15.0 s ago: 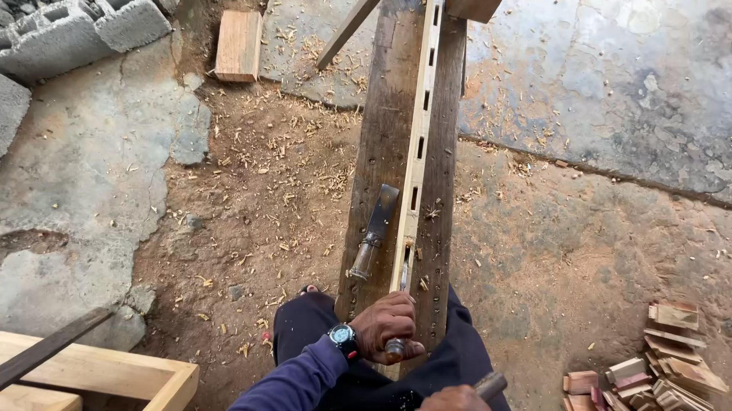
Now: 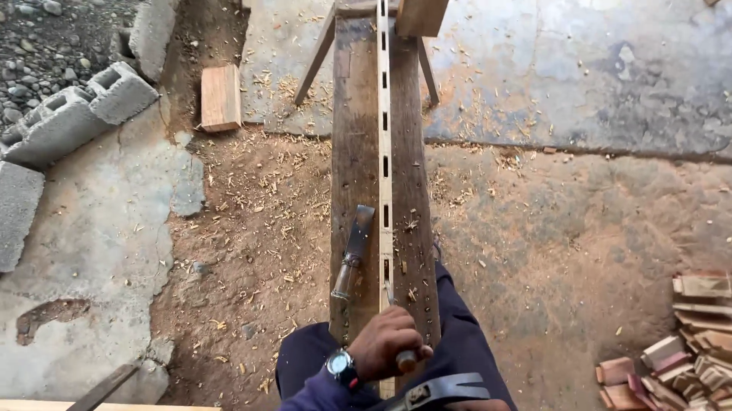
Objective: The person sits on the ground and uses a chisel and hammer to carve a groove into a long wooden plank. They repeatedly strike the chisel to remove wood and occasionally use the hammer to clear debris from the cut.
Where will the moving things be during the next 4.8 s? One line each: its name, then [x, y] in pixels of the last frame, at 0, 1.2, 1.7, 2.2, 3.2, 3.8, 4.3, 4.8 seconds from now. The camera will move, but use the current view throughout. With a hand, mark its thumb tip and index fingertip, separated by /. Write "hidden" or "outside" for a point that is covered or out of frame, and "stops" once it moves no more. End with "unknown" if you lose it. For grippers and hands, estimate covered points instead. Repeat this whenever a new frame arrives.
narrow chisel with wooden handle: [399, 331] [389, 329] [388, 321] [391, 322] [381, 310] [380, 320] [379, 319] [377, 313]
steel claw hammer: [446, 396] [425, 401] [447, 403] [432, 376] [435, 385] [425, 381] [416, 378] [412, 376]
left hand: [427, 357]/[409, 348] [411, 344]/[403, 332] [411, 354]/[401, 345] [413, 348]/[401, 342] [398, 320]/[398, 310] [406, 347]/[391, 340] [395, 346]/[384, 336] [399, 339]/[386, 330]
right hand: outside [431, 398]/[433, 382] [457, 405]/[447, 400] [442, 379]/[446, 380] [444, 398]/[451, 383] unknown

